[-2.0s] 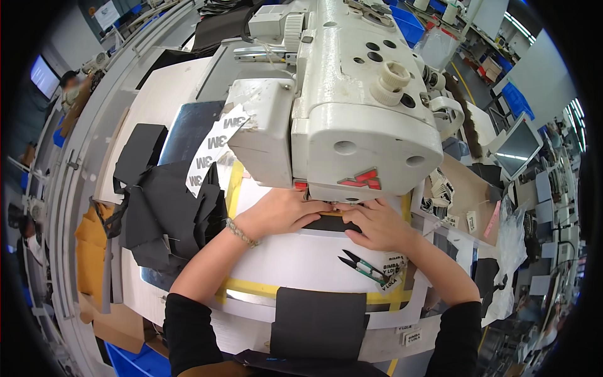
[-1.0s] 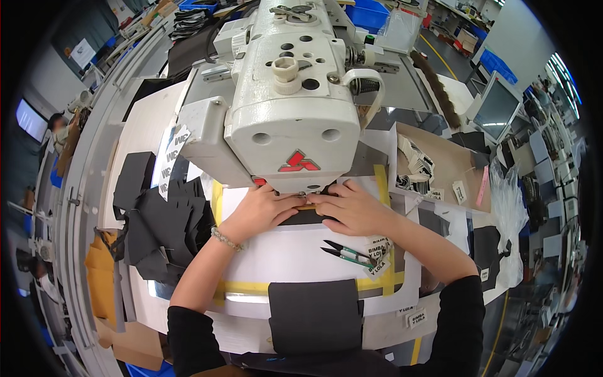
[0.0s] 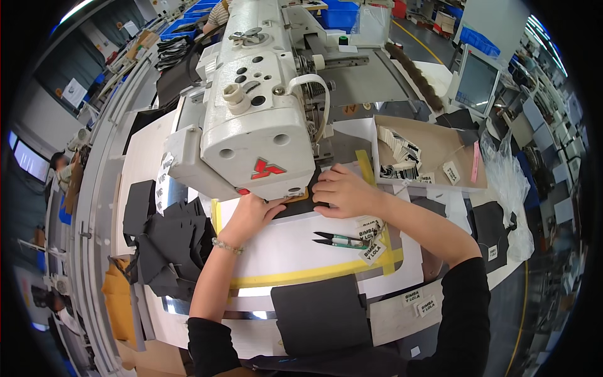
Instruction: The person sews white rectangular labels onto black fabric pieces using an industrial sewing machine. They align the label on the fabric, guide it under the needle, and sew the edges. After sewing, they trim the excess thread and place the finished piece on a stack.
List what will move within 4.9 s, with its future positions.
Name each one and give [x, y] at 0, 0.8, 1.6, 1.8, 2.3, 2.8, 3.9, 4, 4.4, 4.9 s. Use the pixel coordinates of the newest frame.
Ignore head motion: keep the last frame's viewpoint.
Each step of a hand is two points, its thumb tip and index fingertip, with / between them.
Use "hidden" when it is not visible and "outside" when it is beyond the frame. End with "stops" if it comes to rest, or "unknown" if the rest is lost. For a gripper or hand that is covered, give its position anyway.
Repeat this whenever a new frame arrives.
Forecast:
black fabric piece with white label: [299, 205] [308, 203] [299, 237] [296, 238] [267, 255] [268, 259] [260, 269] [272, 282] [293, 264] [323, 300]
green and black thread snips: [343, 241] [343, 241] [343, 241] [352, 249] [350, 228] [314, 221] [326, 233] stops
left hand: [280, 212]/[283, 200] [285, 228]/[287, 217] [272, 283]/[277, 272] [273, 286]/[278, 274] [268, 301]/[273, 297] [277, 309]/[281, 303] [237, 300]/[235, 300] [260, 324]/[255, 326] [235, 306]/[252, 277] [302, 316]/[292, 288]
right hand: [319, 210]/[320, 202] [348, 209]/[346, 208] [345, 265]/[342, 261] [364, 254]/[365, 241] [366, 231]/[357, 223] [323, 225]/[307, 216] [310, 226]/[295, 283] [297, 238]/[286, 281] [323, 277]/[316, 284] [360, 313]/[345, 290]

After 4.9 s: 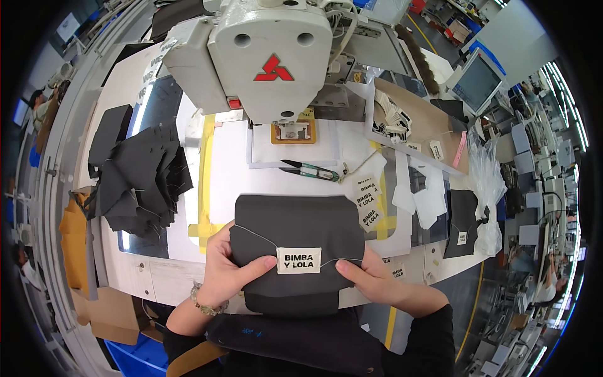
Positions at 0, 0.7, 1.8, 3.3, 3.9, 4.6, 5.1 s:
black fabric piece with white label: [298, 245] [309, 251] [312, 248] [310, 256] [308, 261] stops
left hand: [274, 261]/[266, 226] [288, 268]/[276, 228] [286, 262]/[270, 220] [300, 273]/[304, 267] [291, 269]/[304, 275] [285, 271]/[306, 280] [283, 280]/[299, 283]
right hand: [337, 265]/[321, 239] [348, 267]/[340, 234] [349, 266]/[348, 227] [330, 279]/[319, 265] [335, 282]/[320, 262] [336, 281]/[319, 260] [333, 281]/[314, 262]

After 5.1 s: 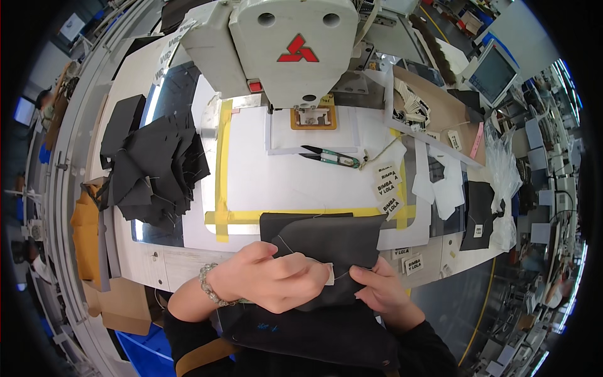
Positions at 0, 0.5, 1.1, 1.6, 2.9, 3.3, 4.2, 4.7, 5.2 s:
black fabric piece with white label: [330, 253] [326, 251] [323, 250] [327, 241] [326, 239] [319, 234] [318, 224] [144, 169] [164, 173]
left hand: [303, 268]/[320, 271] [302, 267]/[315, 267] [258, 239]/[241, 242] [263, 260]/[279, 241] [277, 269]/[270, 228] [279, 254]/[276, 213] [282, 220]/[281, 203] [107, 177]/[86, 162] [188, 168]/[164, 138]
right hand: [353, 270]/[335, 250] [349, 267]/[331, 247] [355, 262]/[341, 237] [360, 250]/[350, 222] [343, 249]/[361, 202] [348, 242]/[361, 197] [351, 234]/[363, 184] [374, 241]/[372, 210] [419, 260]/[425, 250]

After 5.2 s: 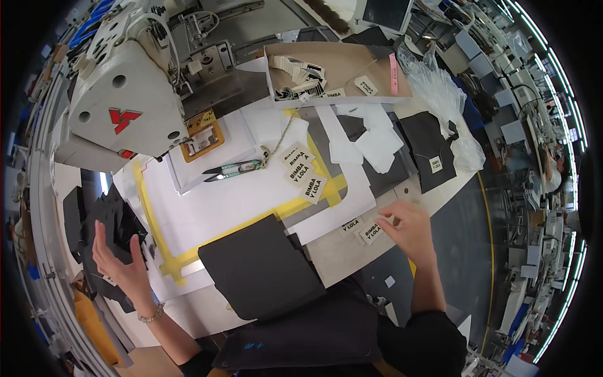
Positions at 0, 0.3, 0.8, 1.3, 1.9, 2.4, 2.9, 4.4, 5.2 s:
white BIMBA Y LOLA label: [351, 224] [352, 229] [361, 247] [332, 236] [289, 219] stops
white BIMBA Y LOLA label: [373, 231] [373, 237] hidden hidden [307, 188] [294, 158] stops
thin white backing sheet: [377, 151] [377, 151] [377, 151] [377, 151] [377, 151] [377, 151] [334, 153] [216, 169] [210, 162]
left hand: [129, 236]/[99, 222] [182, 227]/[153, 205] [190, 232]/[171, 210] [213, 232]/[209, 212] [222, 222]/[223, 203] [225, 220]/[227, 200] [236, 223]/[220, 194] [224, 195]/[220, 177] [218, 190]/[204, 166]
right hand: [378, 225]/[380, 211] [353, 252]/[354, 233] [352, 247]/[360, 240] [346, 245]/[361, 243] [310, 176]/[316, 155] [391, 147]/[397, 145] [343, 167]/[347, 162] [241, 172]/[231, 170] [241, 195]/[227, 162]

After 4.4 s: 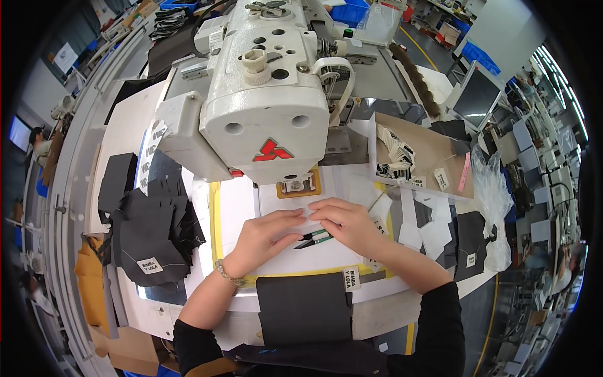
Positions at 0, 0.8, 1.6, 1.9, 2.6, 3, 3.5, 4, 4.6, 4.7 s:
green and black thread snips: [316, 237] [316, 237] [316, 237] [316, 237] [316, 237] [316, 237] [323, 234] [349, 241] [355, 243] [355, 243]
thin white backing sheet: [307, 216] [298, 204] [299, 186] [300, 180] [302, 182] [303, 182] [303, 180] [303, 179] [300, 184] [300, 184]
left hand: [299, 238]/[303, 221] [291, 229]/[288, 204] [321, 240]/[310, 193] [324, 237]/[312, 185] [326, 236]/[311, 184] [326, 237]/[312, 183] [320, 226]/[312, 179] [309, 215]/[310, 179] [322, 281]/[329, 269] [325, 287]/[330, 273]
right hand: [321, 223]/[313, 219] [309, 241]/[309, 208] [308, 238]/[306, 207] [307, 237]/[305, 206] [307, 238]/[305, 209] [309, 238]/[306, 214] [327, 243]/[324, 230] [351, 250]/[349, 235] [350, 266]/[351, 260] [352, 263]/[354, 259]

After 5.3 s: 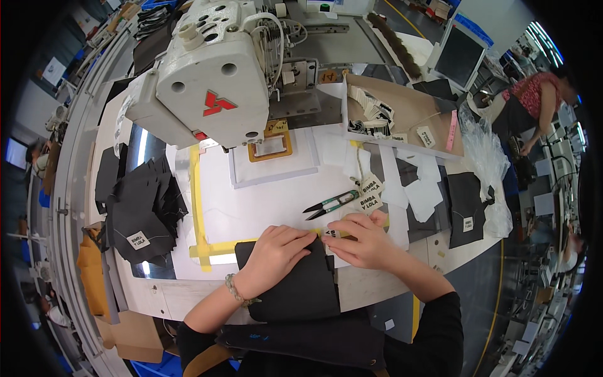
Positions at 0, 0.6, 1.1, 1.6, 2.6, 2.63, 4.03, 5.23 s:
plain black fabric piece: [292, 282] [292, 280] [293, 275] [316, 241] [331, 178] [330, 176] [274, 150] [281, 167]
left hand: [306, 254]/[313, 237] [303, 252]/[308, 245] [301, 265]/[312, 250] [292, 287]/[303, 273] [282, 208]/[290, 199] [280, 205]/[288, 195] [249, 174]/[245, 161] [244, 195]/[241, 189]
right hand: [333, 250]/[327, 241] [337, 260]/[325, 253] [330, 279]/[300, 270] [341, 259]/[323, 213] [354, 201]/[358, 149] [354, 199]/[357, 147] [306, 159]/[303, 154] [333, 174]/[321, 171]

